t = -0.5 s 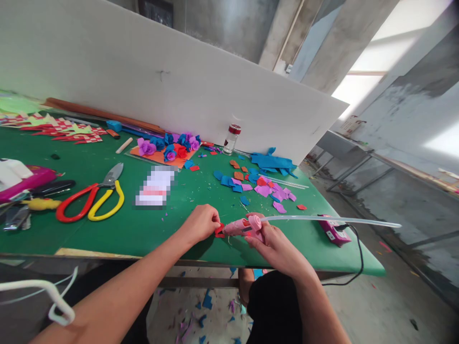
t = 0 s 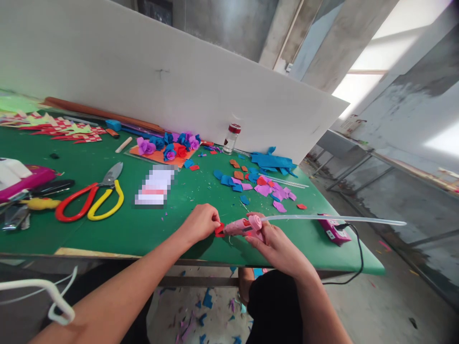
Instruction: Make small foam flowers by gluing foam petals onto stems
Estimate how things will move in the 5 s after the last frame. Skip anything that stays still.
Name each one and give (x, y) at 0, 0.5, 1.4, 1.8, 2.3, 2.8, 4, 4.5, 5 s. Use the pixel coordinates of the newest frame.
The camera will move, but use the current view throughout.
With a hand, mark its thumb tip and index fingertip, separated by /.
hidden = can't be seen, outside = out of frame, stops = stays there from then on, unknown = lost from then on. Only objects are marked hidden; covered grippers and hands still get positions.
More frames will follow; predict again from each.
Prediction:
right hand: (249, 235)/(251, 239) (251, 236)/(251, 238) (249, 236)/(245, 225) (248, 235)/(247, 232) (254, 234)/(270, 243) unknown

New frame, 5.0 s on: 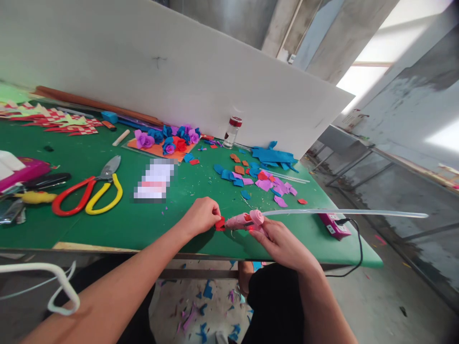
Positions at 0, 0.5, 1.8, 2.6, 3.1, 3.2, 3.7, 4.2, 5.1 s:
pink hot glue gun: (247, 221) (250, 221) (242, 220) (266, 212) (278, 210) (278, 210) (265, 209) (280, 205) (282, 210)
red foam petal: (220, 224) (220, 223) (219, 224) (224, 219) (226, 219) (226, 219) (222, 205) (221, 207) (220, 215)
left hand: (217, 219)/(219, 224) (217, 218)/(219, 223) (218, 219)/(220, 223) (223, 215)/(221, 217) (231, 217)/(222, 216) (231, 217)/(222, 216) (222, 201)/(216, 202) (221, 203)/(215, 203) (223, 212)/(217, 212)
right hand: (251, 229)/(255, 243) (255, 230)/(252, 239) (247, 229)/(256, 243) (273, 216)/(263, 223) (285, 214)/(282, 222) (285, 214)/(281, 222) (267, 213)/(267, 223) (278, 207)/(277, 218) (227, 202)/(220, 209)

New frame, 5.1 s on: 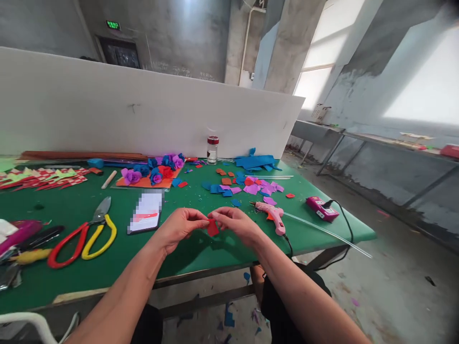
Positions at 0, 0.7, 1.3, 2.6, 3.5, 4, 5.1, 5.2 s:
red foam petal: (212, 227) (228, 209) (225, 207) (225, 208) (224, 207) stops
thin wooden stem: hidden (208, 202) (218, 213) (219, 217) (218, 219) stops
left hand: (213, 224)/(210, 226) (210, 206)/(213, 212) (219, 214)/(216, 219) (222, 221)/(220, 224) (224, 221)/(221, 226) stops
right hand: (215, 214)/(212, 222) (232, 207)/(229, 213) (228, 205)/(224, 212) (227, 205)/(225, 212) (219, 215)/(219, 212) (218, 214)/(215, 217) stops

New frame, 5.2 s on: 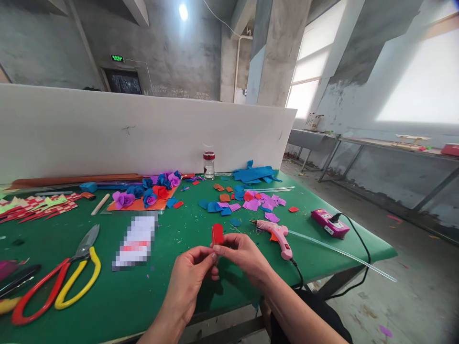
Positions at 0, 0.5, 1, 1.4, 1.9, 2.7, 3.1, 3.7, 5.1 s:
red foam petal: (217, 234) (215, 241) (215, 242) (210, 239) (210, 237) (205, 237) (205, 234) (208, 233) (203, 231)
thin wooden stem: (215, 251) (217, 267) (219, 267) (214, 261) (212, 256) (209, 253) (208, 251) (209, 248) (204, 250)
left hand: (224, 251)/(219, 256) (209, 245)/(212, 245) (215, 246)/(214, 254) (212, 244)/(209, 246) (212, 242)/(209, 247) (209, 242)/(205, 245) (205, 238)/(204, 242) (209, 241)/(209, 247) (207, 240)/(203, 246)
right hand: (213, 247)/(212, 250) (213, 254)/(211, 262) (213, 257)/(212, 262) (211, 257)/(210, 264) (213, 256)/(211, 263) (210, 253)/(210, 258) (210, 252)/(209, 258) (212, 251)/(210, 255) (207, 255)/(205, 259)

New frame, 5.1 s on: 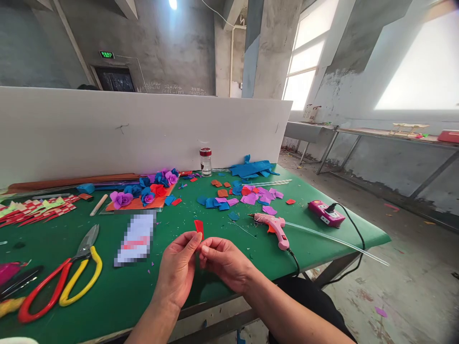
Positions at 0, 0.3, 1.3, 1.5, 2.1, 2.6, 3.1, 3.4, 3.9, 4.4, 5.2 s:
red foam petal: (199, 226) (202, 225) (199, 226) (199, 227) (196, 228) (204, 220) (197, 227) (197, 229) (203, 223) (205, 220) (211, 229)
thin wooden stem: (202, 245) (204, 241) (203, 245) (203, 245) (200, 246) (207, 236) (201, 244) (201, 246) (207, 238) (209, 236) (212, 245)
left hand: (204, 234)/(201, 241) (194, 231)/(198, 234) (204, 236)/(202, 239) (204, 236)/(202, 241) (203, 235)/(201, 243) (191, 228)/(198, 230) (204, 236)/(203, 237) (203, 238)/(202, 247) (194, 232)/(199, 233) (200, 236)/(197, 244) (216, 244)/(216, 248)
right hand: (204, 248)/(202, 253) (206, 245)/(207, 248) (204, 248)/(203, 252) (204, 249)/(204, 253) (203, 252)/(202, 255) (208, 245)/(208, 248) (205, 251)/(206, 255) (204, 256)/(206, 258) (209, 248)/(209, 251) (210, 246)/(210, 248) (216, 231)/(209, 238)

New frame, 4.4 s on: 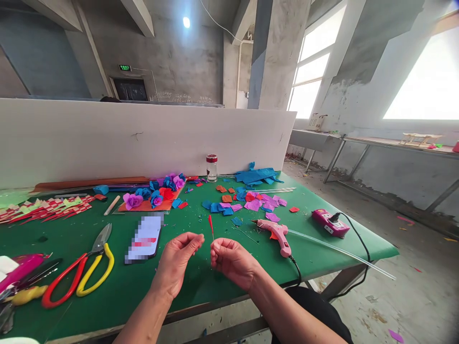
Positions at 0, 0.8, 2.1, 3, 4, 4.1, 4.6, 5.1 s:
red foam petal: (211, 223) (216, 231) (218, 232) (197, 225) (197, 226) (196, 227) (203, 217) (205, 220)
thin wooden stem: (214, 238) (217, 246) (219, 247) (205, 237) (206, 239) (204, 240) (206, 227) (207, 230)
left hand: (206, 237)/(203, 245) (220, 246)/(221, 249) (225, 251)/(226, 253) (213, 240)/(213, 242) (208, 237)/(207, 238) (205, 237)/(204, 239) (210, 225)/(208, 229) (210, 229)/(209, 235)
right hand: (215, 247)/(214, 250) (221, 233)/(214, 240) (216, 243)/(218, 247) (213, 248)/(215, 252) (209, 247)/(210, 255) (208, 249)/(208, 255) (254, 180)/(258, 182) (242, 183)/(246, 185)

